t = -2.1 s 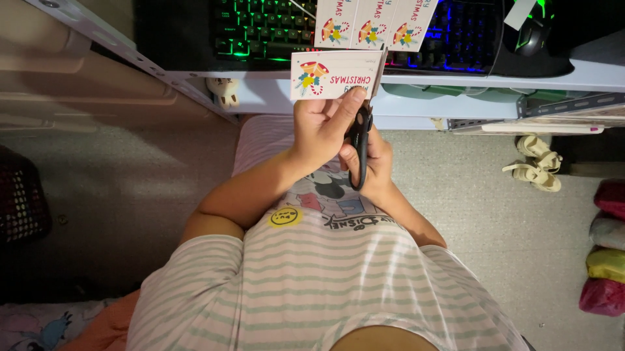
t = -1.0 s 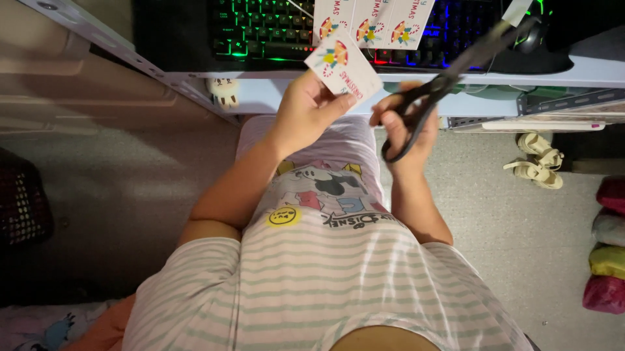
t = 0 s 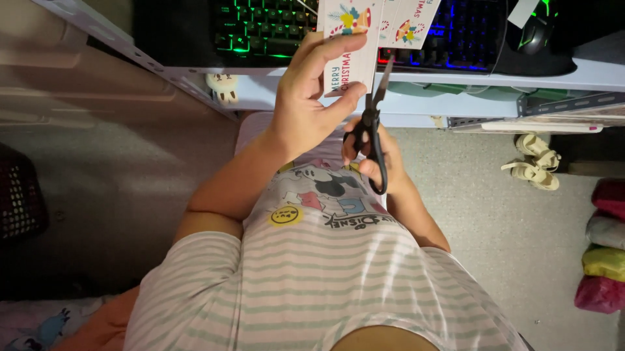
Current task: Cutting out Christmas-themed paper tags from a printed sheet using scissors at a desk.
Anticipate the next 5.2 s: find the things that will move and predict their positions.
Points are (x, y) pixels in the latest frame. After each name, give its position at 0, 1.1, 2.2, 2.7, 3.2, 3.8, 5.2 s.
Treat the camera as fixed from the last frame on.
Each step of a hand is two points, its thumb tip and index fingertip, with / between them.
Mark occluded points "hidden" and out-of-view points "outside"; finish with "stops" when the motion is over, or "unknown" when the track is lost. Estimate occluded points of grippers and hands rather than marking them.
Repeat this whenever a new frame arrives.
single Merry Christmas tag: (350, 51) (354, 53) (354, 53) (353, 53) (354, 53) (358, 65) (355, 67)
left hand: (361, 81)/(360, 41) (368, 83)/(366, 44) (365, 81)/(363, 43) (363, 82)/(362, 45) (365, 83)/(364, 46) (366, 97)/(370, 60) (369, 97)/(367, 62)
right hand: (360, 166)/(346, 130) (354, 164)/(349, 131) (356, 160)/(349, 132) (354, 157)/(348, 134) (351, 156)/(348, 137) (357, 154)/(352, 117) (352, 151)/(350, 121)

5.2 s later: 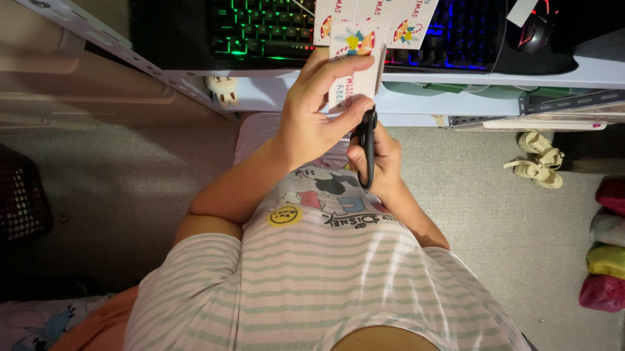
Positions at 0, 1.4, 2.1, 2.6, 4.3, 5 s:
black-handled scissors: (370, 119) (374, 119) (374, 117) (372, 114) (408, 99) (394, 98)
single Merry Christmas tag: (353, 66) (358, 88) (355, 88) (354, 85) (275, 2) (275, 2)
printed strip of Christmas tags: (379, 17) (379, 17) (379, 17) (379, 17) (380, 14) (396, 21)
left hand: (368, 96)/(365, 62) (366, 98)/(372, 71) (364, 96)/(369, 73) (361, 92)/(366, 71) outside unknown
right hand: (351, 151)/(349, 121) (348, 143)/(350, 121) (348, 138)/(350, 119) (349, 135)/(349, 121) (379, 124)/(388, 110) (369, 125)/(377, 109)

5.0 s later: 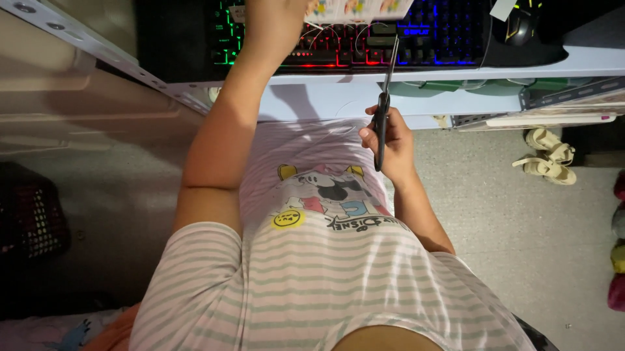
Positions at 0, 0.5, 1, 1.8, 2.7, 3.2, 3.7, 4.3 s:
black-handled scissors: (384, 102) (361, 127) (369, 130) stops
printed strip of Christmas tags: (374, 31) (386, 37) (399, 50) (406, 55) (409, 57) stops
right hand: (362, 129)/(369, 114) (348, 162)/(345, 125) (359, 173)/(348, 133) (361, 166)/(352, 136) stops

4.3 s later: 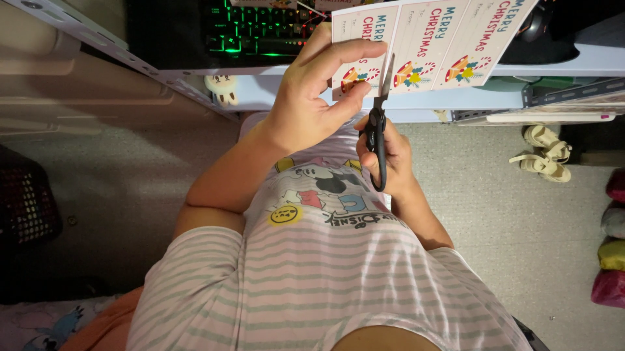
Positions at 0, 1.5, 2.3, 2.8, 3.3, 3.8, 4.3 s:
printed strip of Christmas tags: (425, 47) (420, 47) (420, 51) (398, 58) (400, 68) stops
left hand: (362, 78)/(377, 47) (359, 80)/(375, 48) (359, 86)/(375, 54) (352, 64)/(361, 29) (354, 70)/(369, 45) (354, 72)/(370, 45) (354, 76)/(370, 48)
right hand: (365, 159)/(358, 131) (360, 156)/(359, 131) (361, 153)/(359, 129) (356, 159)/(353, 135) stops

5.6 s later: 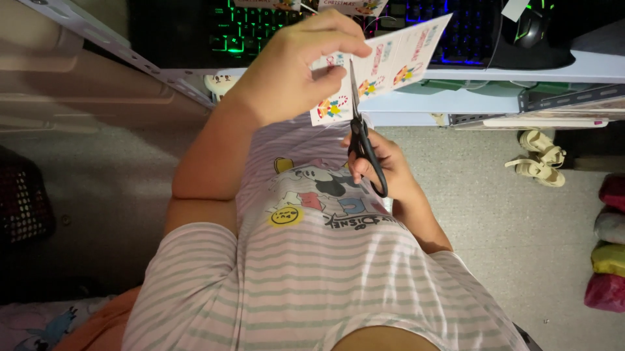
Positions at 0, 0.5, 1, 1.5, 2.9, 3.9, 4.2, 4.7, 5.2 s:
black-handled scissors: (358, 130) (358, 127) (356, 127) (358, 144) (361, 136) (361, 135) (365, 132) (397, 133) (479, 88)
printed strip of Christmas tags: (379, 68) (385, 79) (383, 78) (386, 77) (384, 79) (385, 76) (391, 68) (414, 29) (407, 113)
single Merry Christmas tag: hidden hidden hidden hidden hidden hidden (341, 88) (332, 78) (342, 130)
left hand: (335, 65)/(366, 55) (344, 77)/(371, 61) (342, 74)/(372, 58) (344, 77)/(372, 57) (340, 77)/(372, 59) (347, 71)/(378, 52) (350, 63)/(381, 46) (344, 48)/(368, 21) (355, 115)/(378, 83)
right hand: (357, 165)/(345, 146) (349, 163)/(344, 141) (346, 157)/(340, 139) (345, 160)/(339, 138) (346, 159)/(346, 140) (347, 155)/(347, 136) (349, 150)/(349, 132) (383, 156)/(384, 133) (419, 116)/(451, 92)

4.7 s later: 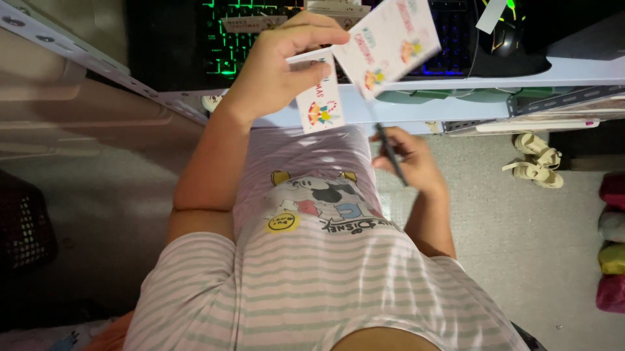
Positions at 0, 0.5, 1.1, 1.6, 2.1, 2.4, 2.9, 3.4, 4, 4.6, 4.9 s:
black-handled scissors: (385, 141) (459, 96) (492, 80) (523, 45) (457, 79) (426, 78) (370, 112) (401, 108) (403, 95) (351, 132) (351, 131)
printed strip of Christmas tags: (388, 45) (390, 123) (423, 95) (475, 19) (465, 29) stops
single Merry Christmas tag: (316, 93) (330, 141) (315, 73) (314, 58) (337, 79) (343, 96) (310, 71) (315, 82) stops
left hand: (326, 65)/(345, 39) (341, 127)/(361, 95) (291, 79)/(296, 62) (292, 72)/(299, 54) (308, 79)/(322, 67) (339, 112)/(312, 45) (331, 85)/(323, 89) (338, 93)/(331, 109) (338, 99)/(337, 101) (336, 94)/(336, 80) (334, 97)/(330, 73)
right hand: (373, 164)/(373, 142) (405, 124)/(433, 100) (437, 100)/(467, 81) (508, 35)/(517, 36) (438, 88)/(446, 71) (367, 109)/(392, 81) (347, 156)/(345, 119) (355, 141)/(364, 108) (350, 132)/(364, 101) (334, 171)/(329, 139) (334, 173)/(330, 137)

